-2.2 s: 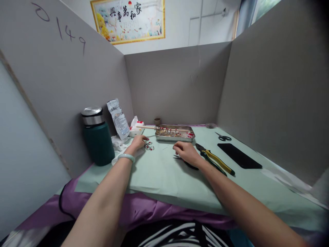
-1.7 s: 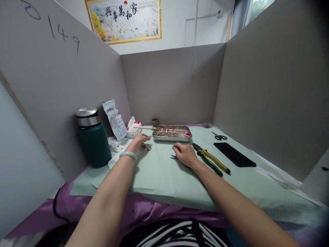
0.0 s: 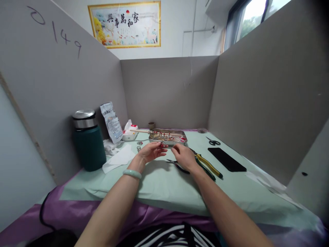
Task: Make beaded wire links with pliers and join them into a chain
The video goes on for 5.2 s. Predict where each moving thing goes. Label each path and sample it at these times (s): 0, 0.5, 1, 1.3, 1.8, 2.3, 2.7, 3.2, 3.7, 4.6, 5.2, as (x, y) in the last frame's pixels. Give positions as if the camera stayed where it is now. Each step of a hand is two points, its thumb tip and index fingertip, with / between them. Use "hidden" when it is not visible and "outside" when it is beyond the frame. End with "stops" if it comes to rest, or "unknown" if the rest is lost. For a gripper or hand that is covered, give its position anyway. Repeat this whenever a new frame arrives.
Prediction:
small black-handled pliers: (178, 165) (178, 164) (185, 157) (182, 153) (171, 155) (171, 153) (172, 152) (170, 155) (168, 156) (170, 157) (172, 155)
right hand: (172, 149)/(172, 151) (178, 164)/(177, 164) (186, 148)/(181, 151) (180, 155)/(175, 150) (170, 159)/(165, 156) (171, 157)/(166, 156) (172, 156)/(166, 153) (170, 158)/(165, 156) (169, 161)/(163, 159) (171, 159)/(165, 157) (171, 156)/(166, 155)

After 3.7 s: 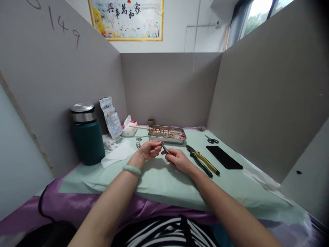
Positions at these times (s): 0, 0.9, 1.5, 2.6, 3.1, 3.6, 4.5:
left hand: (161, 143)/(161, 145) (162, 143)/(164, 141) (164, 140)/(163, 141) (165, 141)/(165, 140) (166, 143)/(165, 142) (165, 141)/(164, 141) (167, 142)/(167, 141)

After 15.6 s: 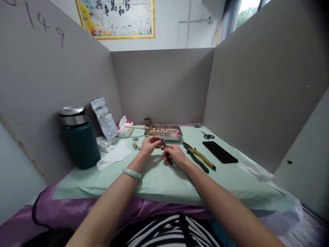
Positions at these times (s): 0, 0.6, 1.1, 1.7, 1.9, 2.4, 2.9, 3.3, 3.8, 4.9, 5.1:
beaded wire link: (161, 140) (163, 141) (164, 143) (163, 143) (163, 143) (164, 144) (165, 145) (166, 145) (166, 144) (166, 144) (163, 141)
left hand: (162, 141)/(161, 140) (163, 141)/(159, 140) (164, 143)/(161, 138) (165, 145)/(164, 141) (166, 146)/(164, 141) (166, 146)/(165, 141) (165, 145)/(164, 141) (167, 147)/(166, 142) (167, 147)/(167, 140) (167, 147)/(168, 141) (164, 143)/(164, 137)

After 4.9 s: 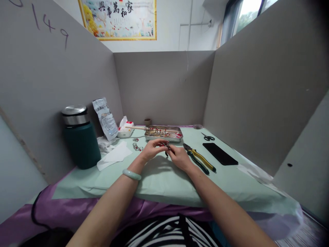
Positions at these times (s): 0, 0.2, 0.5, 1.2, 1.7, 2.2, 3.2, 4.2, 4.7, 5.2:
small black-handled pliers: (170, 149) (169, 149) (172, 146) (173, 145) (175, 144) (176, 143) (171, 149) stops
left hand: (168, 148)/(168, 142) (165, 144)/(165, 138) (164, 141)/(166, 138) (163, 141)/(163, 145) (167, 146)/(165, 150) (168, 147)/(166, 149) (166, 144)/(162, 145) (165, 144)/(162, 147) (164, 145)/(162, 148) (164, 146)/(163, 146)

